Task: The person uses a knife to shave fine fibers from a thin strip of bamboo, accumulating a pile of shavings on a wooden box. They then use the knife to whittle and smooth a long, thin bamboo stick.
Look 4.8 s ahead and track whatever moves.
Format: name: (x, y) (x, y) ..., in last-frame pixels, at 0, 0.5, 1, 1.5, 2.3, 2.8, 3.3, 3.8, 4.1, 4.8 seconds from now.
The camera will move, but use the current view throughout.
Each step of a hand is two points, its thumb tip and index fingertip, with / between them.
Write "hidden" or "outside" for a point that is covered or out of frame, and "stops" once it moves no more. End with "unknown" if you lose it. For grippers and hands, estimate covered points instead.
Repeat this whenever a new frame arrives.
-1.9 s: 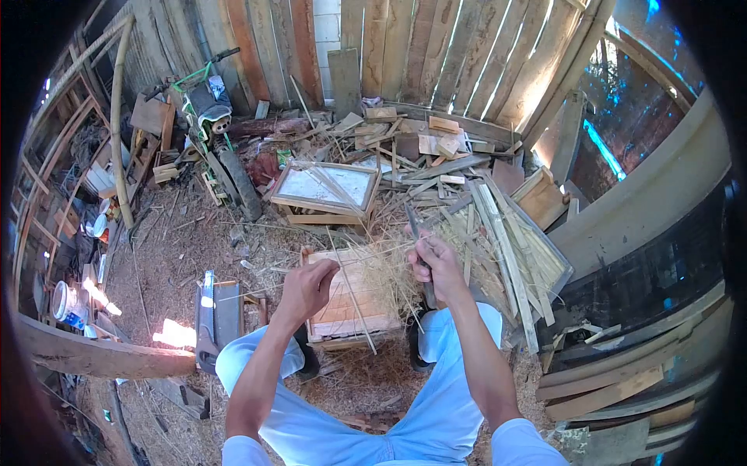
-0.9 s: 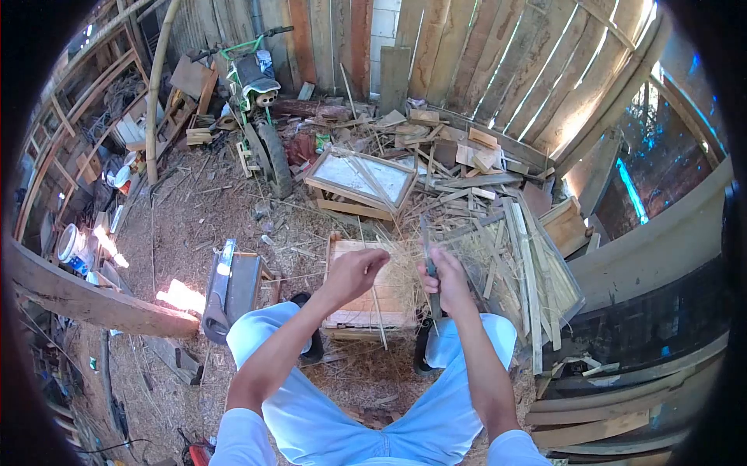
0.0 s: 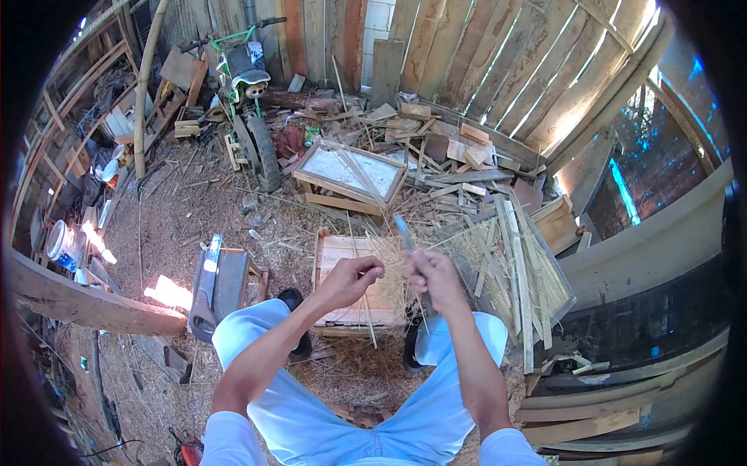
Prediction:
knife with dark handle: (414, 261) (415, 265) (412, 276) (408, 276) (412, 274) (422, 273) (446, 267) (417, 271) (464, 256) (439, 266)
thin bamboo strip: (427, 250) (426, 250) (427, 248) (434, 255) (433, 253) (431, 263) (422, 266) (428, 257) (413, 259) (421, 256)
left hand: (380, 269)/(380, 270) (381, 271)/(381, 280) (387, 268)/(386, 280) (387, 278)/(383, 286) (386, 273)/(384, 281) (389, 274)/(388, 287) (376, 276)/(376, 286) (382, 273)/(381, 283) (368, 269)/(364, 280) (374, 267)/(375, 263)
right hand: (417, 250)/(405, 253) (414, 256)/(400, 256) (409, 261)/(394, 261) (407, 263)/(393, 262) (412, 257)/(400, 262) (421, 261)/(409, 269) (449, 248)/(437, 255) (415, 258)/(407, 264) (472, 235)/(463, 239) (441, 244)/(429, 247)

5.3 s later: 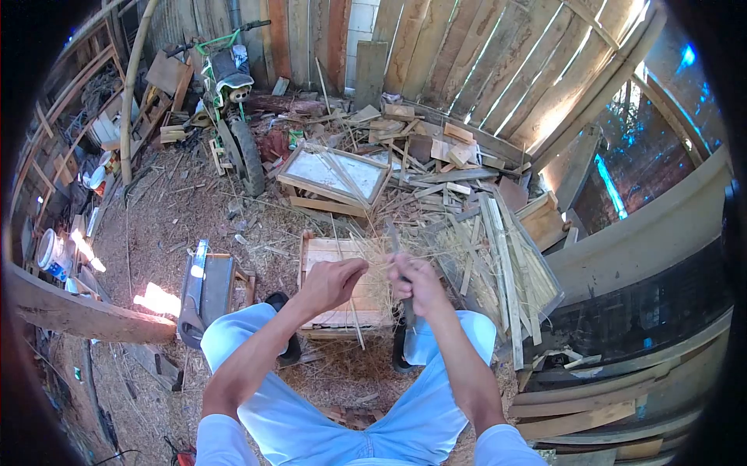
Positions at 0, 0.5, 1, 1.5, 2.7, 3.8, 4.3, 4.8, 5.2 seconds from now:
knife with dark handle: (400, 270) (396, 272) (448, 259) (405, 270) (474, 256) (425, 264) (393, 271) (441, 260) (397, 271)
thin bamboo strip: (418, 257) (417, 256) (390, 258) (412, 253) (376, 241) (399, 259) (421, 255) (397, 259) (416, 258)
left hand: (361, 271)/(362, 265) (361, 270)/(362, 266) (342, 268)/(340, 267) (359, 265)/(358, 268) (319, 250)/(319, 256) (357, 271)/(355, 282) (371, 267)/(370, 266) (353, 266)/(348, 268) (365, 270)/(363, 271)
right hand: (400, 255)/(387, 258) (400, 254)/(385, 256) (455, 236)/(443, 239) (408, 250)/(392, 252) (490, 235)/(479, 231) (420, 249)/(406, 255) (392, 257)/(379, 263) (442, 239)/(427, 243) (395, 258)/(381, 264)

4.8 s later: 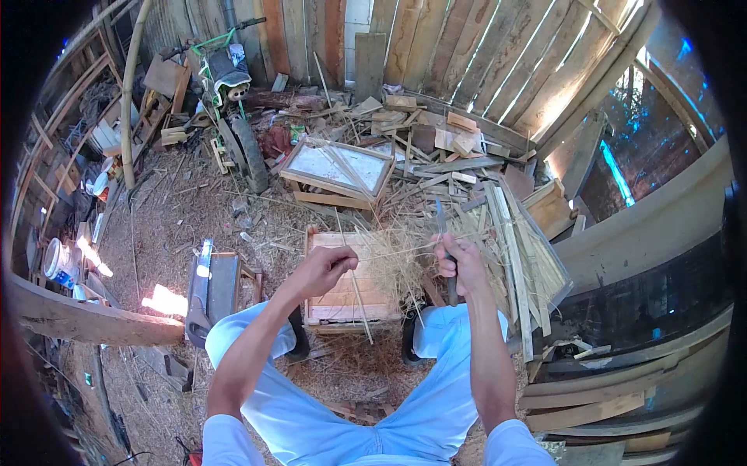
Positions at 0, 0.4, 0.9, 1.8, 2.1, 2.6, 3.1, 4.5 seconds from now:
knife with dark handle: (447, 252) (402, 264) (400, 264) (409, 264) (442, 255) (505, 251) (424, 241) (421, 244)
thin bamboo strip: (402, 252) (421, 250) (419, 253) (429, 250) (409, 249) (344, 214) (381, 240) (418, 229)
left hand: (357, 260)/(352, 262) (370, 264)/(368, 265) (365, 266)/(368, 262) (365, 266)/(373, 260) (348, 260)/(358, 256) (292, 241)/(298, 234) (346, 231)/(346, 232) (384, 255)/(387, 254)
right hand: (447, 230)/(432, 235) (399, 251)/(386, 258) (400, 249)/(384, 255) (413, 244)/(395, 244) (443, 236)/(426, 241) (507, 229)/(493, 227) (413, 248)/(414, 225) (408, 228)/(408, 236)

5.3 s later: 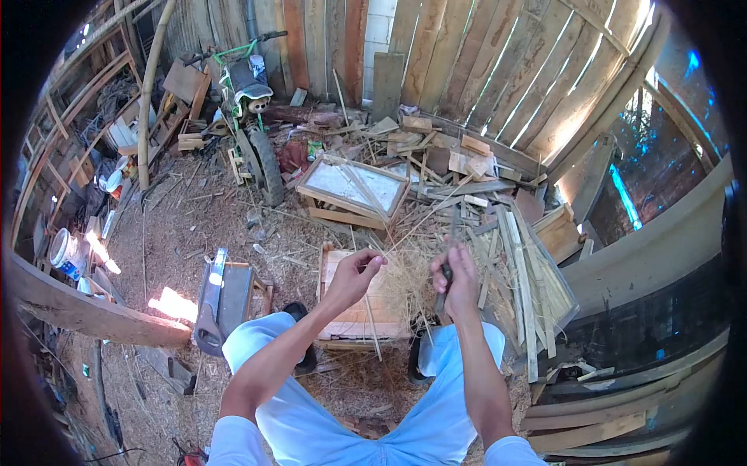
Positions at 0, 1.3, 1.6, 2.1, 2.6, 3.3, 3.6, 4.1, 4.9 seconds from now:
knife with dark handle: (447, 266) (438, 275) (416, 270) (403, 281) (440, 276) (412, 276) (427, 274) (449, 271) (474, 262)
thin bamboo strip: (423, 221) (436, 258) (440, 256) (438, 264) (428, 266) (441, 264) (435, 266) (430, 267) (421, 278)
left hand: (383, 258)/(385, 260) (387, 277)/(385, 279) (393, 277)/(393, 278) (397, 280)/(397, 287) (390, 280)/(388, 287) (398, 281)/(398, 289) (394, 284)/(393, 294) (390, 284)/(389, 288) (377, 291)/(376, 294)
right hand: (455, 245)/(444, 239) (439, 262)/(426, 251) (420, 268)/(406, 269) (408, 279)/(400, 290) (444, 261)/(426, 260) (414, 274)/(399, 274) (433, 267)/(415, 270) (449, 259)/(432, 256) (476, 253)/(460, 254)

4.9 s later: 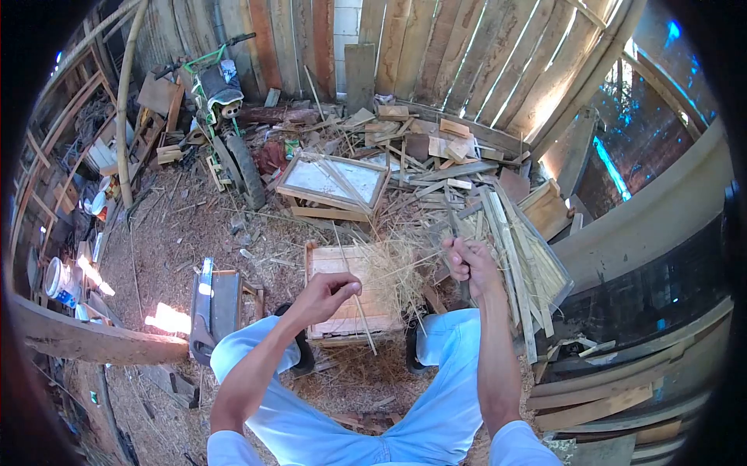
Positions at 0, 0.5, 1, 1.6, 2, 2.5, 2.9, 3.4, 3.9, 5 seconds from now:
knife with dark handle: (458, 247) (406, 269) (454, 255) (434, 247) (391, 267) (398, 262) (406, 268) (413, 326) (390, 332) (402, 367)
thin bamboo strip: (404, 268) (420, 257) (407, 265) (366, 212) (336, 235) (289, 211) (278, 203) (274, 233) (240, 220) (359, 356)
left hand: (359, 286)/(359, 289) (373, 279)/(373, 281) (363, 284)/(361, 290) (358, 241)/(365, 243) (327, 221)/(326, 215) (293, 212)/(291, 207) (283, 204)/(279, 196) (247, 212)/(245, 201) (233, 208)/(232, 193) (324, 356)/(336, 346)
right hand: (459, 238)/(443, 240) (409, 263)/(393, 265) (449, 243)/(436, 246) (425, 238)/(418, 243) (375, 277)/(375, 277) (385, 264)/(386, 259) (392, 273)/(392, 273) (397, 330)/(397, 327) (378, 336)/(381, 329) (411, 366)/(394, 352)

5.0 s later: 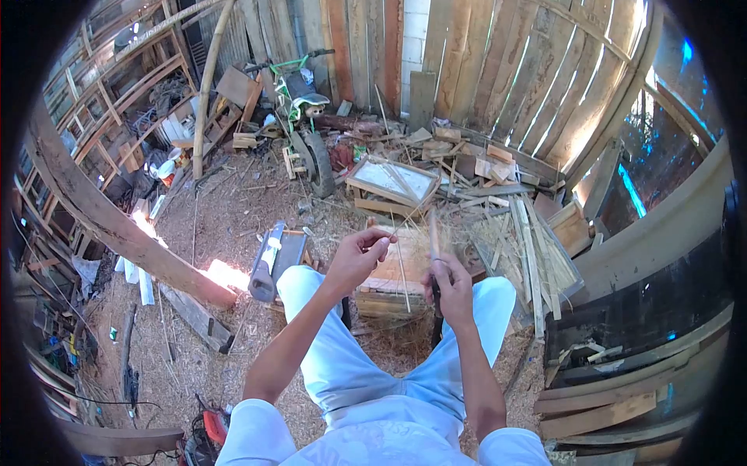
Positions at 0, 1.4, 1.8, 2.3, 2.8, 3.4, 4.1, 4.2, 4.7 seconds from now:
knife with dark handle: (434, 263) (424, 295) (408, 300) (426, 292) (407, 301) (432, 286) (415, 299) (417, 295) (406, 302)
thin bamboo strip: (409, 247) (410, 301) (416, 296) (408, 296) (421, 300) (402, 294) (420, 305) (420, 303) (415, 297)
left hand: (388, 239)/(395, 239) (383, 319)/(388, 319) (387, 320)/(391, 324) (384, 315)/(389, 320) (390, 324)/(395, 321) (377, 318)/(382, 321) (387, 331)/(393, 333) (388, 329)/(394, 330) (386, 322)/(391, 325)
right hand: (441, 260)/(430, 253) (425, 290)/(410, 293) (411, 299)/(400, 304) (427, 289)/(415, 281) (406, 304)/(394, 312) (436, 282)/(422, 278) (417, 299)/(405, 311) (424, 292)/(412, 305) (408, 298)/(393, 309)

